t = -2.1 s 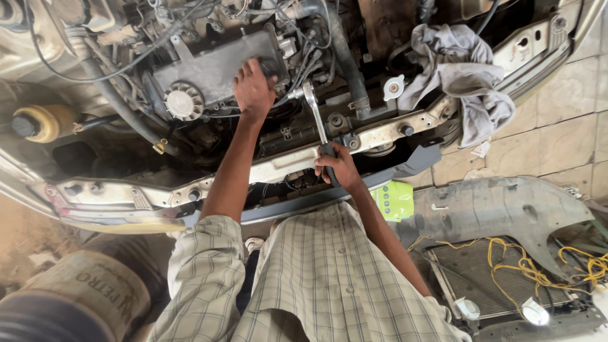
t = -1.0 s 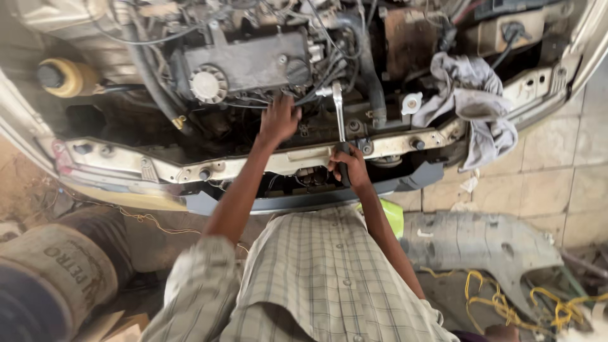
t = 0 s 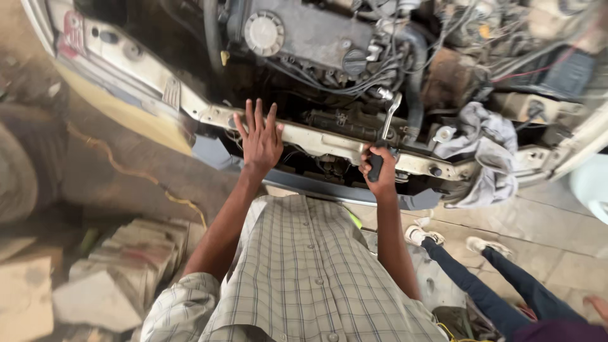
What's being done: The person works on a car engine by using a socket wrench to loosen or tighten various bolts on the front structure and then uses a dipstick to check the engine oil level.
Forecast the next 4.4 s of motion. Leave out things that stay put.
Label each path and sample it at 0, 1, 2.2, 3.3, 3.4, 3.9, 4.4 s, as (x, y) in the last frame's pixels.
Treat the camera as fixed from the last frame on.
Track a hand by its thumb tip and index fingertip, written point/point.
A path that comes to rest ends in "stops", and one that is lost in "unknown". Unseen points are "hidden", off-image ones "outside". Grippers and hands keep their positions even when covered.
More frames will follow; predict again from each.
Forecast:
ratchet socket wrench with black grip: (385, 132) (335, 69) (349, 65) (345, 62) (344, 62) (336, 96) (318, 102)
oil dipstick with yellow handle: (224, 58) (224, 58) (224, 58) (224, 58) (224, 58) (224, 58) (240, 61)
left hand: (280, 124)/(273, 105) (269, 94)/(263, 88) (265, 99)/(259, 88) (270, 107)/(266, 92) (270, 108)/(268, 94) (252, 88)/(241, 72) (248, 62)/(236, 52)
right hand: (375, 150)/(368, 150) (324, 82)/(323, 89) (340, 83)/(343, 86) (335, 87)/(336, 93) (333, 86)/(335, 92) (321, 111)/(322, 118) (303, 131)/(308, 135)

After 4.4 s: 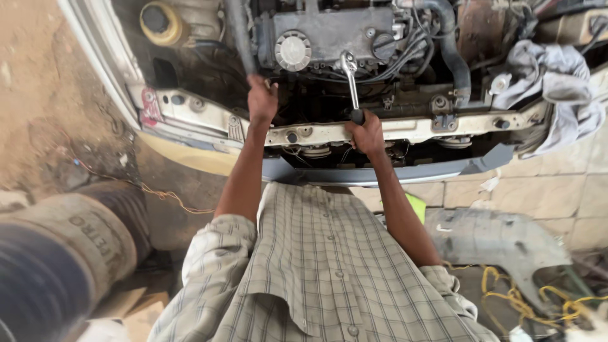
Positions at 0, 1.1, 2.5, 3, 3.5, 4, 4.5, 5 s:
ratchet socket wrench with black grip: (353, 92) (364, 98) (363, 90) (363, 89) (361, 89) (362, 83) (358, 79) (359, 78)
oil dipstick with yellow handle: (268, 85) (251, 91) (51, 163) (194, 97) (200, 104) (209, 104) (215, 114) (225, 118)
left hand: (275, 83)/(262, 78) (225, 93)/(224, 117) outside/(14, 185) (120, 128)/(125, 142) (136, 139)/(135, 158) (142, 149)/(151, 168) (159, 162)/(163, 179) (180, 168)/(187, 183)
right hand: (348, 124)/(352, 126) (354, 113)/(356, 116) (354, 104)/(357, 105) (355, 102)/(359, 104) (355, 102)/(359, 104) (357, 98)/(360, 101) stops

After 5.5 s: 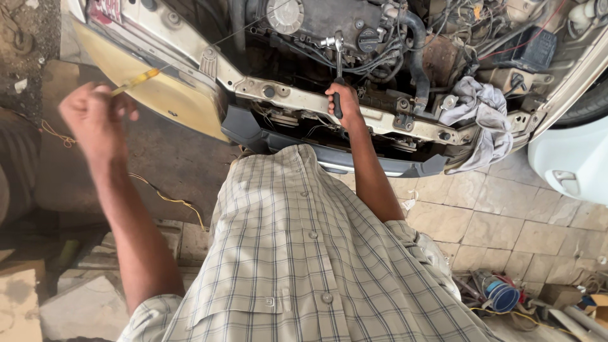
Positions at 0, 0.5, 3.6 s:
ratchet socket wrench with black grip: (338, 74) (358, 91) (367, 92)
oil dipstick with yellow handle: (195, 53) (213, 96) hidden
left hand: (103, 91)/(116, 117) (39, 115)/(45, 148) unknown
right hand: (329, 89)/(333, 92) (353, 100)/(357, 103) (361, 102)/(364, 105)

